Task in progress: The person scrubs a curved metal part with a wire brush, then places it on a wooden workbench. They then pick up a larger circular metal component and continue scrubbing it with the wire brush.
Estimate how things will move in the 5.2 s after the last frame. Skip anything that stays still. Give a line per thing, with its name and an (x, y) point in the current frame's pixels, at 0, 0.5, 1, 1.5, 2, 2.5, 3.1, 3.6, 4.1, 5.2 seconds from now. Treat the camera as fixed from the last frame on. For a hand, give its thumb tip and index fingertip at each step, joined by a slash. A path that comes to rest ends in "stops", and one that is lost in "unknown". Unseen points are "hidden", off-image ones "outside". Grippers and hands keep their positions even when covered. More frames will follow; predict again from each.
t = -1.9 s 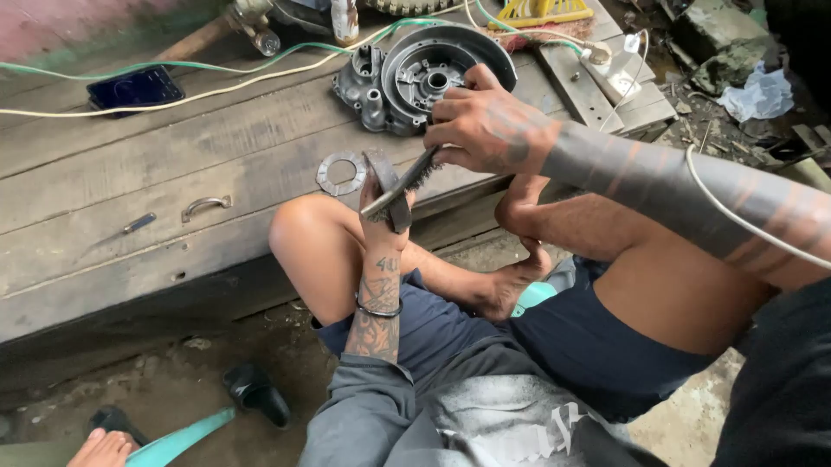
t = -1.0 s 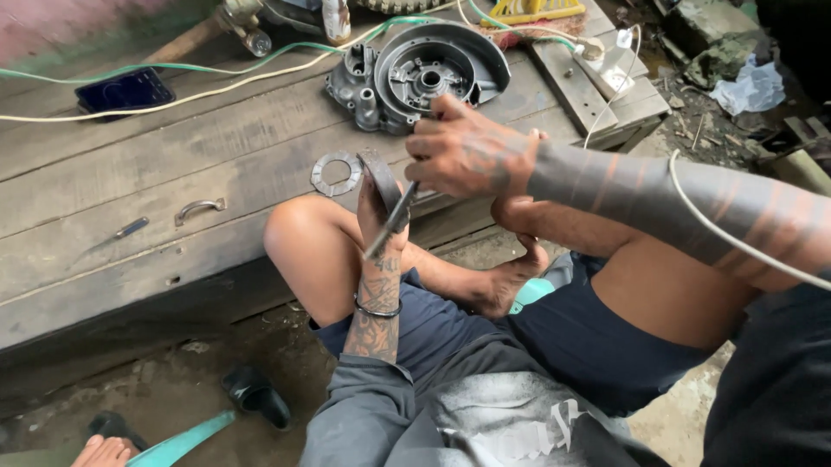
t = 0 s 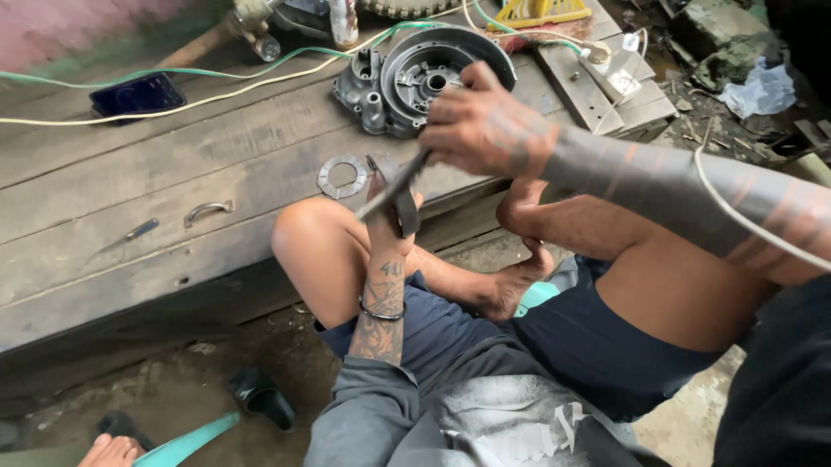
wire brush: (406, 175) (402, 173) (406, 168) (408, 160) (416, 165) (414, 162) (412, 153) (407, 153) stops
left hand: (374, 178)/(389, 179) (421, 201)/(412, 192) (418, 204)/(401, 187) (393, 190)/(402, 205) (403, 195)/(416, 196) (397, 189)/(418, 182) (398, 189)/(417, 183) (397, 185)/(420, 174) (397, 184)/(419, 177) (388, 188)/(397, 201)
right hand: (434, 157)/(432, 147) (431, 156)/(428, 140) (440, 149)/(435, 136) (446, 140)/(442, 128) (455, 145)/(445, 133) (450, 144)/(443, 130) (449, 142)/(445, 130) (446, 142)/(442, 126) stops

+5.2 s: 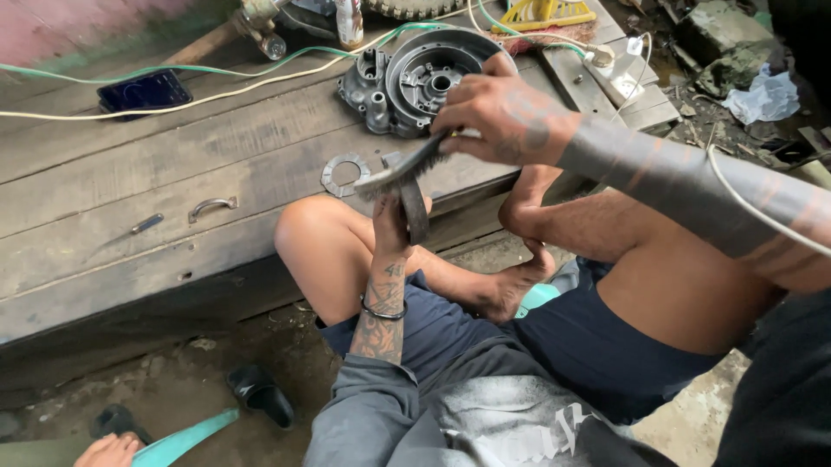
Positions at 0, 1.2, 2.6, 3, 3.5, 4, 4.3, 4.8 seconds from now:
wire brush: (412, 162) (416, 185) (411, 168) (415, 164) (401, 202) (412, 181) (411, 175) (420, 159)
curved metal brake shoe: (410, 198) (402, 190) (401, 189) (404, 188) (388, 184) (389, 180) (386, 173) (393, 178)
left hand: (393, 192)/(402, 205) (393, 185)/(397, 166) (385, 187)/(387, 166) (383, 200)/(383, 168) (373, 186)/(387, 169) (371, 179)/(379, 170) (372, 181)/(367, 173) (380, 188)/(380, 183)
right hand: (451, 151)/(444, 136) (449, 167)/(444, 157) (447, 149)/(442, 137) (454, 144)/(446, 133) (434, 182)/(430, 170) (446, 161)/(440, 147) (445, 158)/(442, 142) (452, 144)/(450, 130)

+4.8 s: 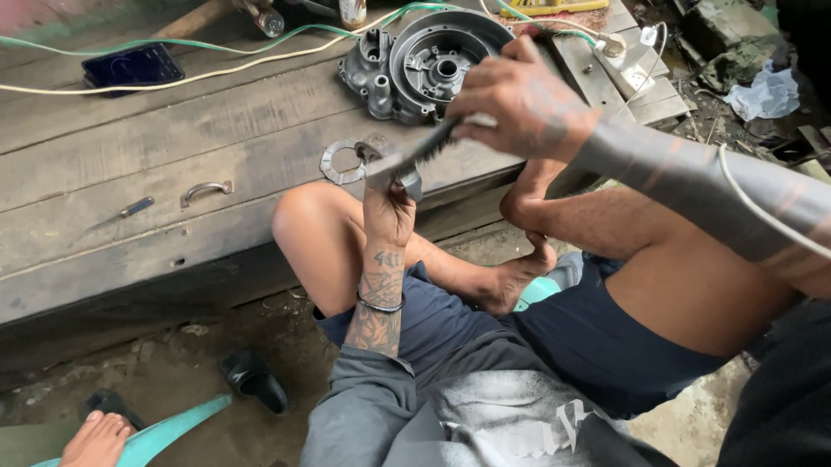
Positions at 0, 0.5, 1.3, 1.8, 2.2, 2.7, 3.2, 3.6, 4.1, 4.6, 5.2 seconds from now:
wire brush: (426, 147) (421, 148) (420, 148) (424, 145) (424, 151) (427, 159) (429, 159) (427, 160) (433, 139) stops
curved metal brake shoe: (395, 166) (398, 166) (393, 162) (392, 161) (390, 162) (388, 160) (397, 160) (405, 161) (410, 159) (411, 163) (418, 161)
left hand: (381, 177)/(382, 171) (388, 177)/(387, 170) (381, 176)/(382, 169) (381, 178)/(378, 172) (383, 173)/(380, 142) (390, 182)/(392, 142) (399, 180)/(406, 148) (410, 187)/(413, 150) (405, 189)/(397, 178) (408, 191)/(411, 164) (411, 190)/(405, 173)
right hand: (459, 132)/(458, 117) (458, 130)/(456, 115) (454, 129)/(452, 114) (458, 125)/(459, 110) (454, 131)/(452, 119) (458, 138)/(459, 128) (462, 135)/(463, 123) (465, 133)/(462, 123) (476, 114)/(468, 103) (477, 113)/(476, 99) (471, 118)/(467, 104)

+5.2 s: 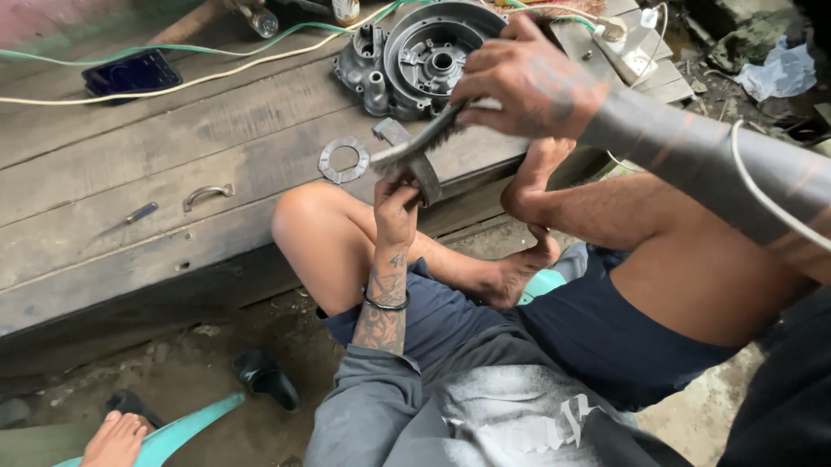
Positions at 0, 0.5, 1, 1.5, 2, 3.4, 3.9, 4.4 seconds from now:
wire brush: (426, 137) (432, 132) (429, 132) (431, 130) (422, 134) (428, 133) (430, 119) (425, 116)
curved metal brake shoe: (415, 161) (423, 168) (427, 168) (432, 176) (439, 176) (439, 179) (402, 182) (415, 185)
left hand: (410, 190)/(402, 173) (420, 199)/(431, 163) (423, 201)/(434, 161) (426, 207)/(444, 172) (430, 210)/(453, 179) (436, 199)/(453, 184) (398, 196)/(403, 171) (409, 195)/(415, 178)

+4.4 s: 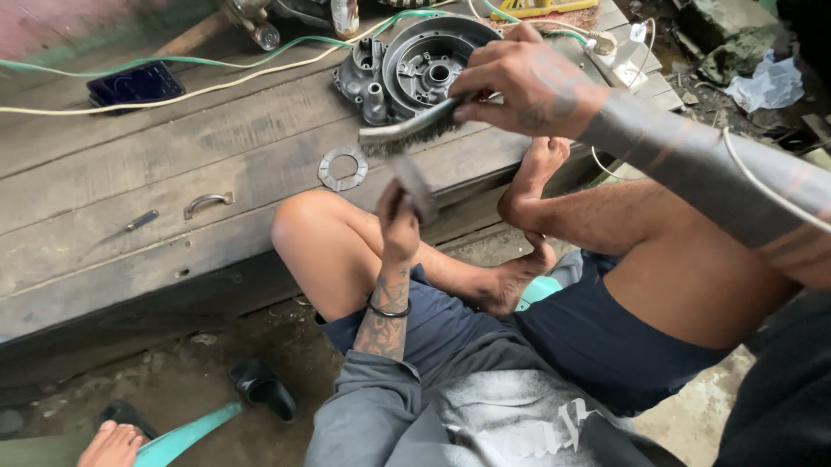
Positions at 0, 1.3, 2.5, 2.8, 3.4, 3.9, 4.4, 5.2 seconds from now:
wire brush: (423, 122) (440, 115) (425, 140) (419, 144) (421, 146) (402, 182) (412, 162) (436, 128)
curved metal brake shoe: (414, 189) (390, 179) (421, 189) (410, 189) (409, 191) (431, 190) (429, 189) (409, 191)
left hand: (409, 200)/(415, 183) (390, 193)/(407, 176) (411, 194)/(425, 188) (397, 193)/(403, 180) (394, 194)/(409, 188) (418, 189)/(433, 198) (416, 199)/(420, 190) (397, 190)/(424, 187)
right hand: (464, 117)/(461, 98) (479, 106)/(477, 85) (463, 131)/(457, 118) (460, 135)/(450, 122) (458, 135)/(447, 120) (429, 168)/(421, 149) (456, 147)/(437, 133) (481, 118)/(476, 105)

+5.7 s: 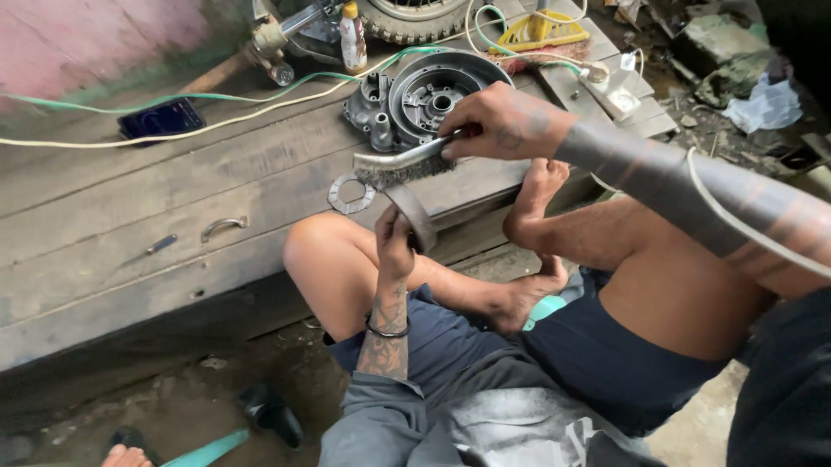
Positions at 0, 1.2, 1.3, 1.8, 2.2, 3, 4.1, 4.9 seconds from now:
wire brush: (417, 156) (436, 152) (432, 159) (425, 177) (426, 168) (421, 186) (427, 174) (419, 186)
curved metal brake shoe: (412, 215) (434, 217) (435, 220) (436, 215) (431, 217) (437, 212) (446, 206) (440, 208)
left hand: (404, 216)/(418, 217) (427, 222)/(441, 224) (427, 223)/(438, 220) (428, 226)/(438, 200) (420, 215)/(446, 214) (426, 216)/(439, 218) (449, 218)/(452, 214) (429, 209)/(443, 224)
right hand: (456, 154)/(448, 137) (479, 145)/(469, 133) (474, 152)/(459, 138) (461, 161)/(455, 150) (465, 153)/(459, 142) (459, 170)/(451, 154) (462, 163)/(455, 152) (448, 184)/(443, 164)

